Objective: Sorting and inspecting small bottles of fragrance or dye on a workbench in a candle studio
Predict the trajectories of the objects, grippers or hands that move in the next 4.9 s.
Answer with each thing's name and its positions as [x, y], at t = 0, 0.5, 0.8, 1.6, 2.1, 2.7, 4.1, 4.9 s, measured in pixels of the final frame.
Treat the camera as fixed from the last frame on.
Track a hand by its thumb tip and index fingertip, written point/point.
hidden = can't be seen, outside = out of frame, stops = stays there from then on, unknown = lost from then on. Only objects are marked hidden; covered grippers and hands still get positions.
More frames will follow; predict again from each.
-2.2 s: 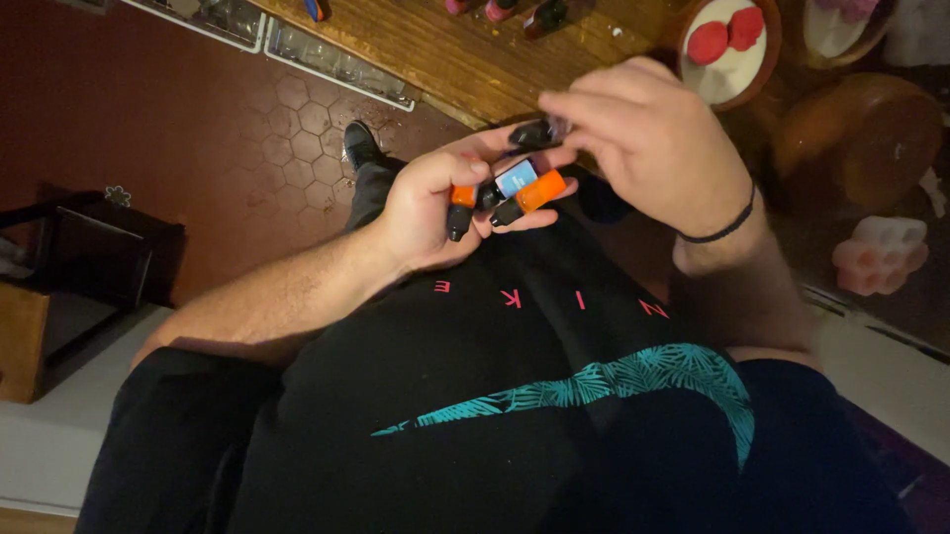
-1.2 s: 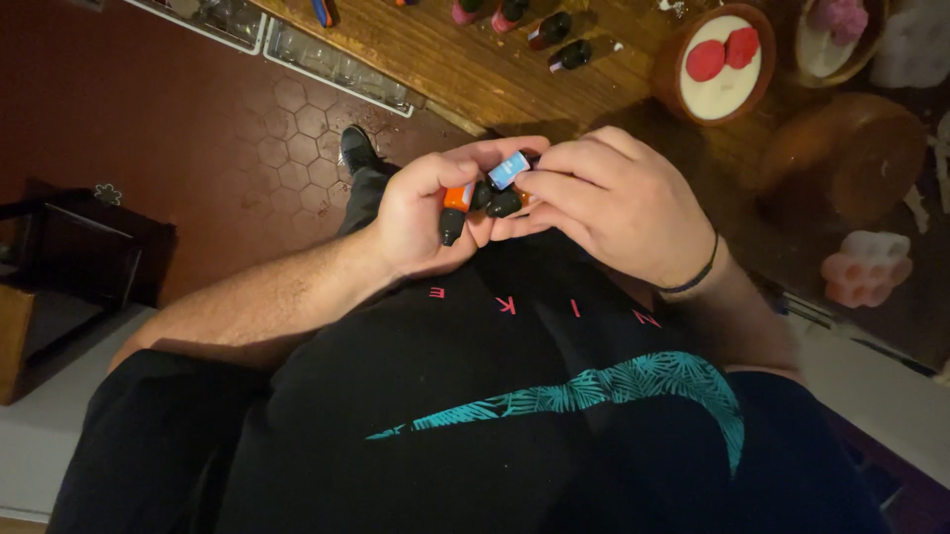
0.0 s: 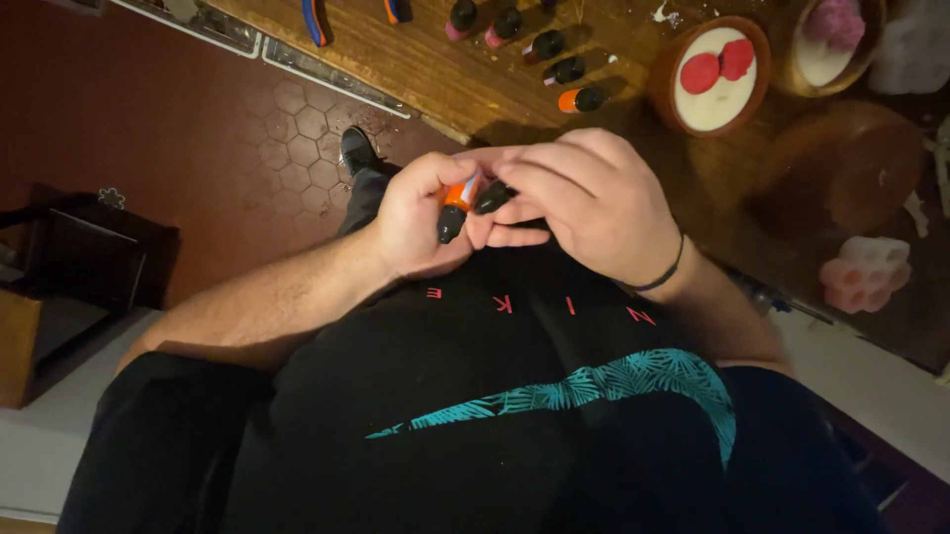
dark bottle with light blue label: [497, 193] [578, 131] [582, 120] stops
orange dye bottle with pale label: [457, 205] [473, 126] [505, 131] [546, 100] stops
left hand: [470, 174]/[543, 157] [471, 145]/[452, 128] [517, 143]/[521, 119] [499, 155]/[498, 112] [356, 115]/[343, 95] outside outside outside
right hand: [510, 189]/[507, 168] [569, 142]/[590, 115] [616, 375]/[597, 354] outside/[584, 494] [414, 531]/[449, 479] [55, 55]/[135, 95] outside outside

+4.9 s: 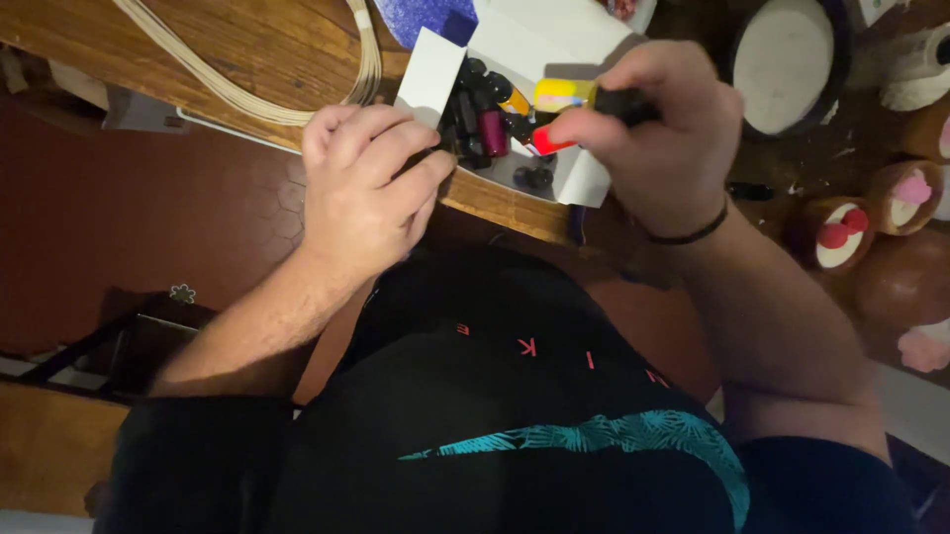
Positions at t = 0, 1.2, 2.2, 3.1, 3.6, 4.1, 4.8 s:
yellow dye bottle: [579, 96] [626, 249] [656, 284] [622, 294] [623, 294] [639, 295] [664, 294]
red bottle with pink label: [552, 138] [628, 272] [668, 288] [635, 295] [638, 294] [654, 296] [752, 286]
bottle with green label: hidden [657, 285] [801, 333] hidden hidden hidden hidden
left hand: [442, 154]/[447, 161] [625, 292]/[624, 272] [668, 310]/[645, 289] [637, 323]/[624, 284] [638, 321]/[624, 282] [653, 323]/[640, 283] [675, 324]/[665, 285]
right hand: [545, 120]/[614, 94] [610, 214]/[634, 242] [816, 275]/[767, 290] unknown

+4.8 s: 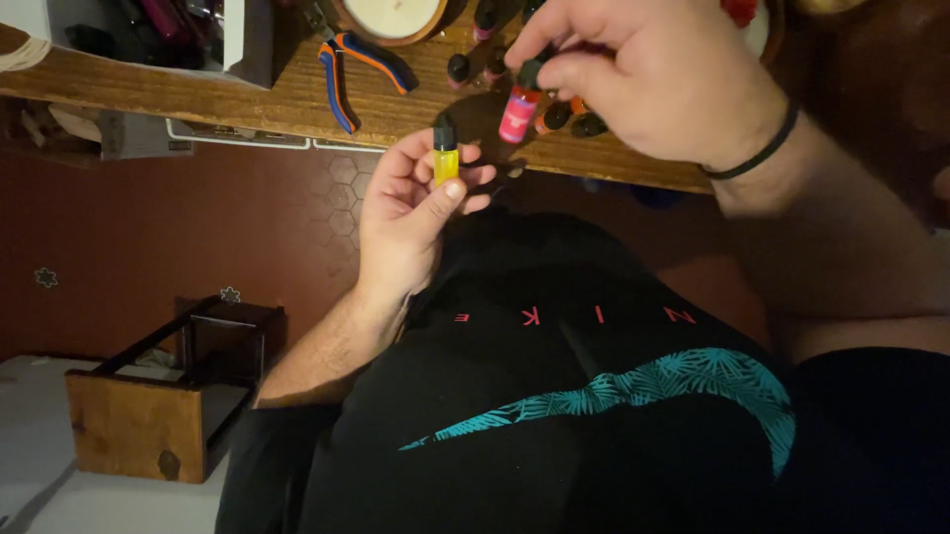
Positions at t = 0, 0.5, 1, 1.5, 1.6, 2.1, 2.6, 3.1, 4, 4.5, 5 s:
yellow dye bottle: [445, 151] [448, 153] [475, 156] [480, 166] [475, 164] [430, 157] [440, 104] [446, 99] stops
red bottle with pink label: [521, 104] [550, 50] [575, 4] stops
left hand: [459, 185]/[446, 140] [449, 181]/[450, 135] [488, 202]/[465, 131] [492, 207]/[471, 142] [487, 209]/[465, 141] [435, 201]/[418, 129] [342, 191]/[346, 172] [72, 130]/[89, 123] [107, 17]/[190, 59] [95, 16]/outside [17, 0]/outside

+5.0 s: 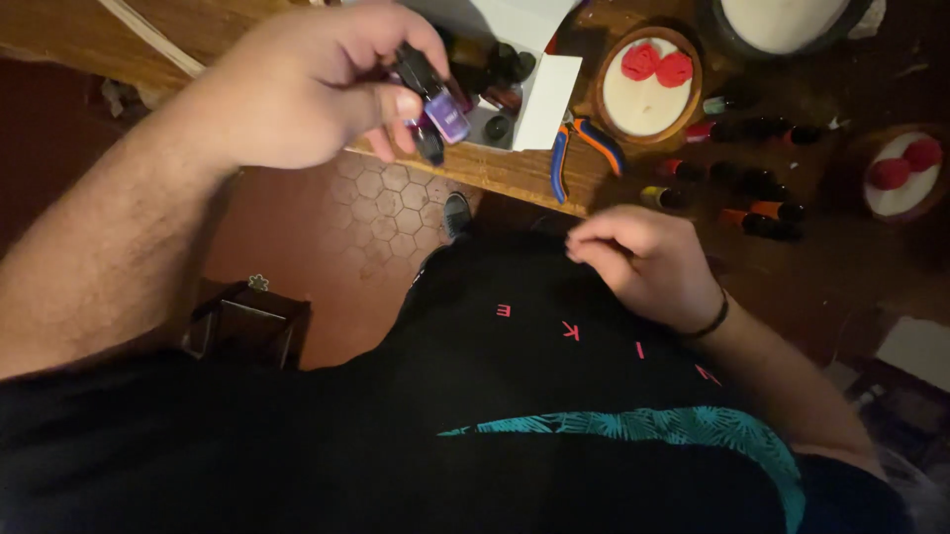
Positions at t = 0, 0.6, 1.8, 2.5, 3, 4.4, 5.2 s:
dark bottle with purple label: [435, 98] [504, 165] [661, 237] [735, 239] [699, 217] [697, 202] [697, 202]
crimson bottle with purple label: [425, 138] [478, 185] [595, 242] [600, 236] [616, 242] [634, 200] [639, 194]
left hand: [415, 104]/[444, 90] [480, 174]/[502, 157] [596, 278]/[581, 236] [598, 257]/[602, 215] [608, 268]/[628, 223] [632, 212]/[653, 187] [413, 111]/[412, 111]
right hand: [573, 245]/[571, 245] [524, 200]/[527, 177] [665, 276]/[664, 231] [768, 254]/[756, 229] [721, 235]/[723, 214] [807, 276]/[794, 268] [820, 262]/[793, 250]

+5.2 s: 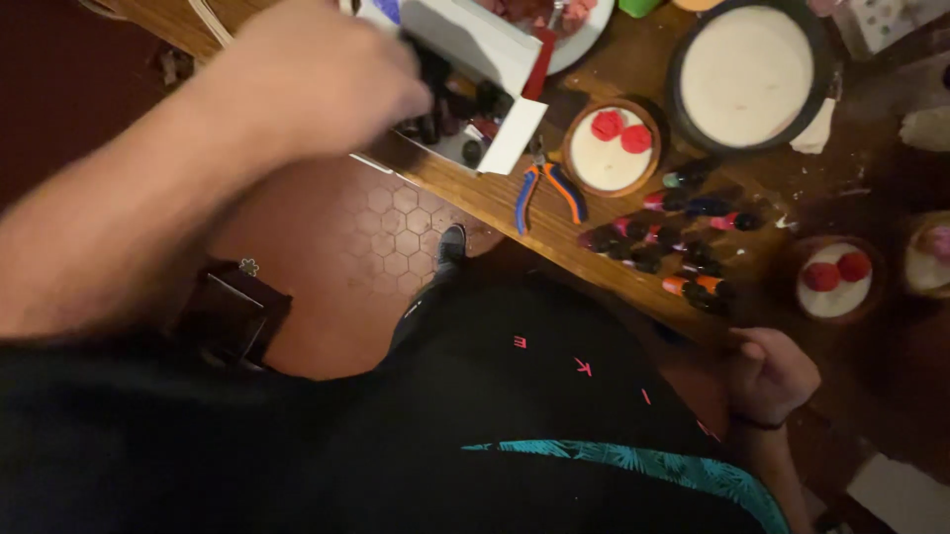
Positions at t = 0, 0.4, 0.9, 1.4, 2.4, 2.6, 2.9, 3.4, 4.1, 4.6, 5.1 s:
magenta dye bottle: hidden hidden [448, 107] [425, 45] outside outside outside [528, 241] [571, 221] stops
left hand: [390, 105]/[391, 107] [426, 112]/[416, 127] [420, 105]/[441, 103] [402, 39]/[423, 7] [425, 1]/outside [432, 7]/outside [447, 42]/[477, 17] [520, 238]/[550, 222] [572, 239]/[561, 210] [509, 248]/[503, 236] [453, 136]/[460, 138]
right hand: [751, 343]/[735, 331] [776, 327]/[745, 319] [776, 320]/[752, 311] [780, 313]/[753, 312] [783, 314]/[758, 308] [783, 315]/[758, 309] [778, 313]/[759, 313] [770, 320]/[745, 314] [765, 321]/[742, 317] [775, 320]/[744, 329] [779, 329]/[764, 335]

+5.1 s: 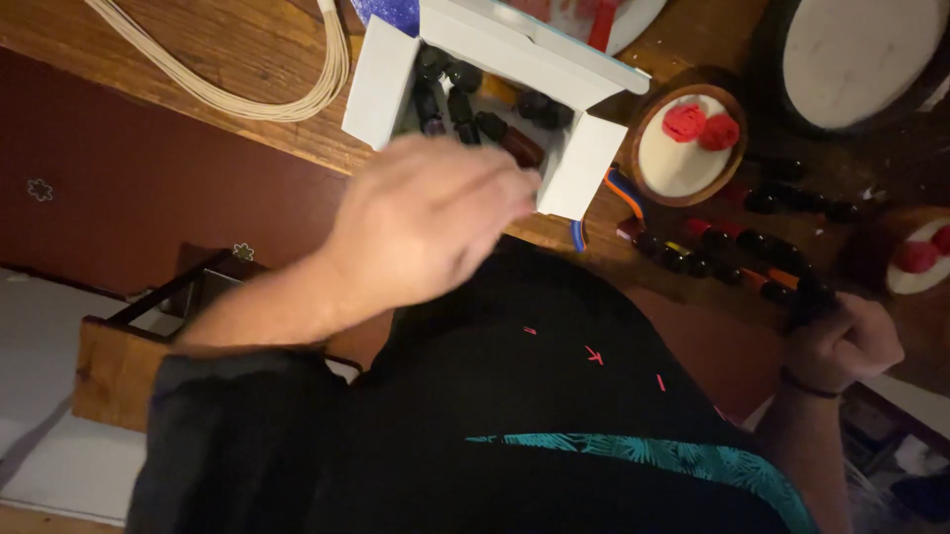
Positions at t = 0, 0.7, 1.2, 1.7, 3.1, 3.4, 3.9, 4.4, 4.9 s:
dark blue dye bottle: [463, 119] [505, 144] [499, 142] [452, 77] hidden hidden hidden hidden hidden
left hand: [522, 197]/[530, 198] [476, 120]/[532, 109] [473, 117]/[488, 127] [416, 76]/[403, 75] [472, 154]/[457, 141] [466, 137]/[462, 146] [478, 136]/[458, 143] [506, 170]/[447, 150] [514, 216]/[494, 141]
right hand: [855, 303]/[832, 302] [850, 295]/[816, 291] stops

